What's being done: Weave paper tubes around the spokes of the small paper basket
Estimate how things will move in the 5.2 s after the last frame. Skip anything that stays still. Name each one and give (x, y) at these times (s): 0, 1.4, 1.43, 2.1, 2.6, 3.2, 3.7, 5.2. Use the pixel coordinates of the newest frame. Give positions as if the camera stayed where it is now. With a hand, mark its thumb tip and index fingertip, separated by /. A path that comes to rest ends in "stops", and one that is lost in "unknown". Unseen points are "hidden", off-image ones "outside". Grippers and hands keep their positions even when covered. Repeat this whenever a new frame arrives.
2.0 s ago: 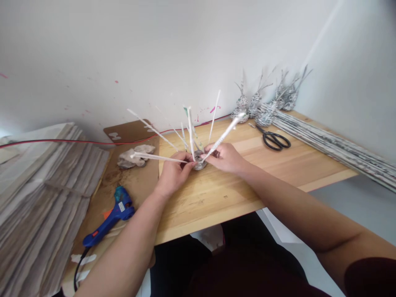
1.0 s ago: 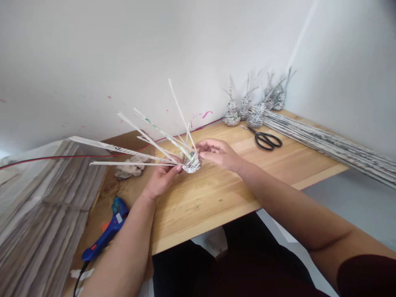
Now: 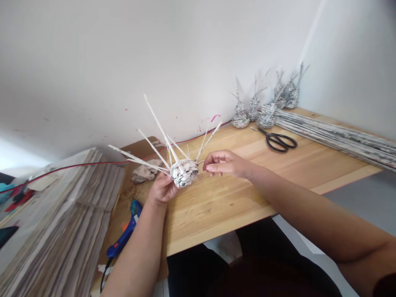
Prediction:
small woven paper basket with spokes: (184, 172) (194, 174) (195, 174) (201, 176) (203, 174) (202, 178) (203, 180) (204, 167)
left hand: (174, 177)/(176, 169) (187, 172)/(190, 171) (187, 172)/(190, 172) (190, 170)/(192, 167) (194, 174)/(195, 164) (198, 177)/(196, 178) (195, 182)/(194, 182) (187, 160)/(186, 168)
right hand: (205, 170)/(206, 170) (205, 181)/(208, 179) (206, 181)/(209, 179) (208, 167)/(204, 173) (205, 166)/(202, 172) (200, 171)/(203, 174) (205, 169)/(204, 176) (204, 167)/(207, 163)

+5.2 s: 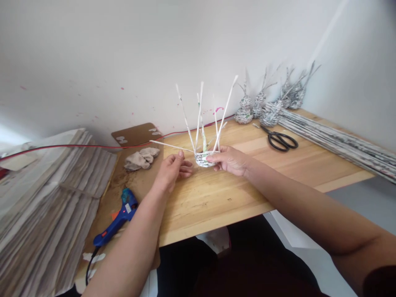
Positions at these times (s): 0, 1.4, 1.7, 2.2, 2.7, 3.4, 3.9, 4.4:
small woven paper basket with spokes: (205, 159) (205, 164) (205, 165) (205, 171) (200, 163) (204, 160) (203, 164) (203, 168)
left hand: (188, 150)/(185, 159) (199, 163)/(194, 163) (200, 165)/(195, 154) (201, 172)/(198, 169) (193, 163)/(194, 164) (192, 157)/(192, 151) (193, 157)/(193, 150) (194, 161)/(194, 162)
right hand: (206, 160)/(208, 156) (206, 166)/(209, 161) (207, 168)/(209, 164) (207, 172)/(209, 167) (205, 160)/(205, 149) (203, 158)/(210, 162) (204, 158)/(212, 163) (202, 163)/(211, 167)

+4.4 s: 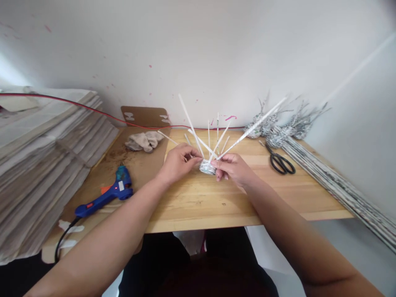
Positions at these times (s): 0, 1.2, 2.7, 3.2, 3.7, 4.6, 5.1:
small woven paper basket with spokes: (208, 167) (207, 171) (225, 168) (214, 168) (210, 169) (211, 171) (213, 172)
left hand: (201, 158)/(200, 159) (205, 162)/(206, 163) (212, 177)/(222, 176) (210, 168)/(208, 168) (208, 162)/(206, 166) (208, 163)/(206, 168) (212, 170)/(211, 170)
right hand: (210, 163)/(215, 169) (217, 159)/(211, 157) (255, 132)/(240, 146) (239, 145)/(233, 158) (215, 160)/(215, 163) (212, 164)/(217, 168) (215, 165)/(218, 169)

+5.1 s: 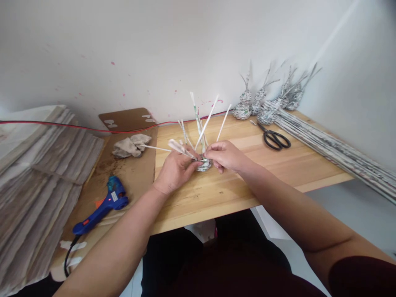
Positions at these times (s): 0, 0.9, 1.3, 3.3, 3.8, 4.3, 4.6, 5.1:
small woven paper basket with spokes: (204, 163) (203, 161) (201, 161) (205, 142) (207, 142) (207, 141) (204, 146) (198, 150)
left hand: (201, 162)/(201, 162) (200, 160)/(200, 160) (197, 155)/(198, 159) unknown
right hand: (205, 156)/(208, 159) (202, 154)/(207, 159) (202, 155)/(207, 159) (212, 136)/(217, 144) (220, 134)/(220, 143) (221, 134)/(221, 143) (214, 137)/(215, 147) (204, 139)/(207, 150)

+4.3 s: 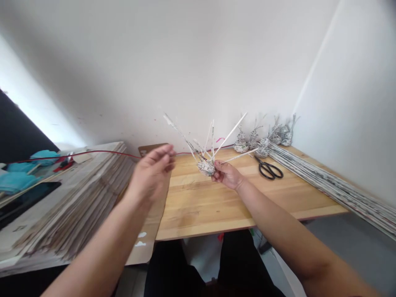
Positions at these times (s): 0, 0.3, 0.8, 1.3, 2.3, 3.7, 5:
small woven paper basket with spokes: (206, 167) (204, 171) (201, 174) (197, 177) stops
left hand: (175, 155)/(175, 150) (194, 158)/(195, 158) (191, 164)/(194, 162) (192, 167)/(193, 171) (192, 168)/(188, 170) (191, 171)/(181, 162) (196, 176)/(197, 174)
right hand: (214, 163)/(217, 170) (210, 165)/(213, 173) (204, 166)/(208, 175) (201, 170)/(206, 178) (198, 177)/(204, 178) (198, 179)/(205, 179) (205, 176)/(209, 177)

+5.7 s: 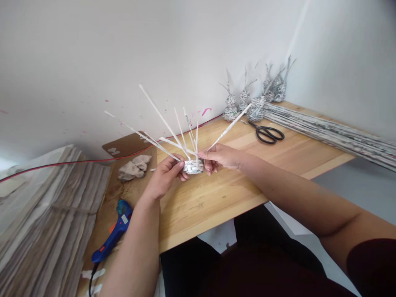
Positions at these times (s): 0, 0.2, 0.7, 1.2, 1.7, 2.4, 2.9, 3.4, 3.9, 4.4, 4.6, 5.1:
small woven paper basket with spokes: (194, 166) (191, 166) (189, 154) (196, 157) (203, 161) (192, 156) (197, 162) (197, 158) (200, 160) (197, 161) stops
left hand: (186, 163)/(185, 164) (183, 164)/(182, 164) (183, 163)/(183, 163) (194, 167)/(197, 167) (198, 170)/(202, 172) (188, 162)/(190, 163) (191, 164)/(193, 166) stops
right hand: (196, 153)/(207, 166) (199, 152)/(202, 164) (197, 162)/(201, 152) (198, 151)/(202, 150) (208, 164)/(204, 161) (204, 161)/(198, 151) (198, 166)/(205, 162) (198, 168)/(198, 160) (198, 170)/(192, 160) (198, 172)/(199, 165) (197, 167)/(198, 166) (193, 158)/(199, 163)

